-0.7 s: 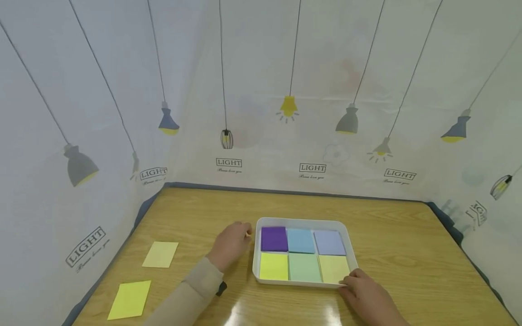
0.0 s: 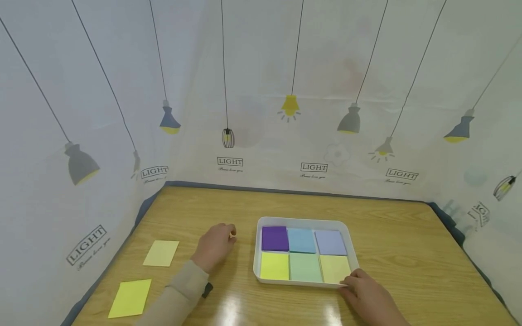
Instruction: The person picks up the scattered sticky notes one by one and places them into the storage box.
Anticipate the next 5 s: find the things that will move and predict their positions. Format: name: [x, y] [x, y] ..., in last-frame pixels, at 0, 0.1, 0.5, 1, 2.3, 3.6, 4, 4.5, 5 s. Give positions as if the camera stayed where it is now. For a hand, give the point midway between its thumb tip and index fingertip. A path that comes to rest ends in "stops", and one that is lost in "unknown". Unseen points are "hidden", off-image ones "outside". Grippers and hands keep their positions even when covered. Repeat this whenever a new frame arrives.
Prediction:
pale yellow sticky note: [162, 254] [162, 254] [162, 254] [162, 254] [162, 254] [161, 253] [168, 253] [179, 252] [191, 249]
left hand: [238, 234] [236, 234] [226, 233] [211, 235] [178, 244] [173, 237] [180, 235] [191, 233] [202, 229]

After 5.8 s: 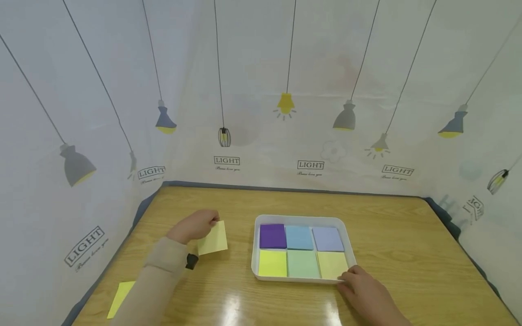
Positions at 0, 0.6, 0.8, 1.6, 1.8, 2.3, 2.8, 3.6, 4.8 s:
pale yellow sticky note: [212, 238] [231, 236] [238, 236] [262, 240] [265, 241] [275, 244] [287, 245] [312, 248] [332, 256]
left hand: [220, 220] [237, 219] [243, 219] [268, 221] [272, 223] [282, 225] [292, 227] [313, 232] [331, 240]

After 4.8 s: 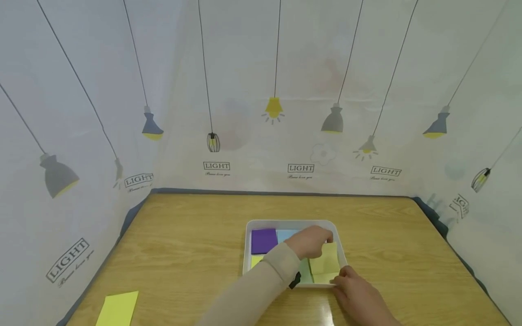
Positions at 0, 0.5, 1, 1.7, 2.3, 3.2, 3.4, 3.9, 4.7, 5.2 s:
left hand: [322, 243] [323, 244] [322, 246] [321, 247] [322, 244] [315, 240] [310, 240] [302, 241] [290, 242] [275, 241]

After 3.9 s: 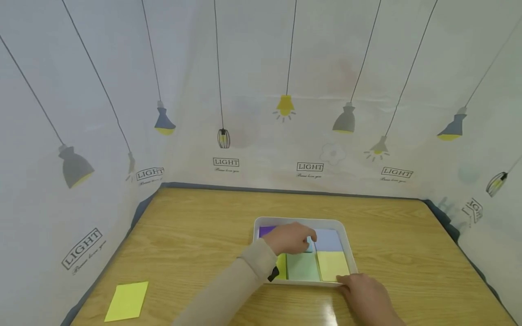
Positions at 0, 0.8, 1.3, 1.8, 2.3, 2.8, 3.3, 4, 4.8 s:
left hand: [310, 240] [298, 241] [284, 239] [274, 240] [264, 244] [249, 248] [232, 255] [196, 264] [162, 275]

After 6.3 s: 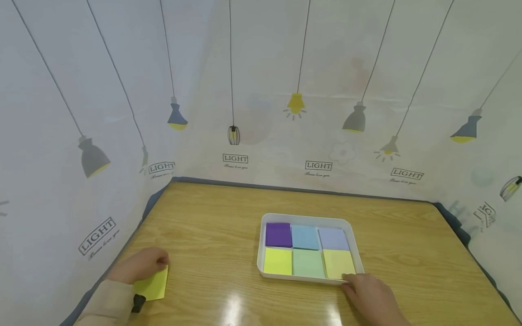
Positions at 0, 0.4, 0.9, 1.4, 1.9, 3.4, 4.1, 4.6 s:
bright yellow sticky note: [151, 285] [167, 276] [185, 270] [199, 264] [215, 256] [267, 245] [278, 254] [279, 259]
left hand: [172, 261] [186, 253] [202, 247] [216, 243] [230, 236] [282, 227] [291, 236] [291, 242]

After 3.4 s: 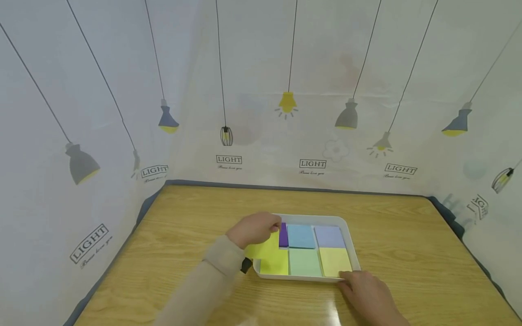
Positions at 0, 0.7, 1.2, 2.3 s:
bright yellow sticky note: [262, 245] [274, 255] [275, 259] [276, 262]
left hand: [277, 227] [286, 235] [287, 242] [284, 246]

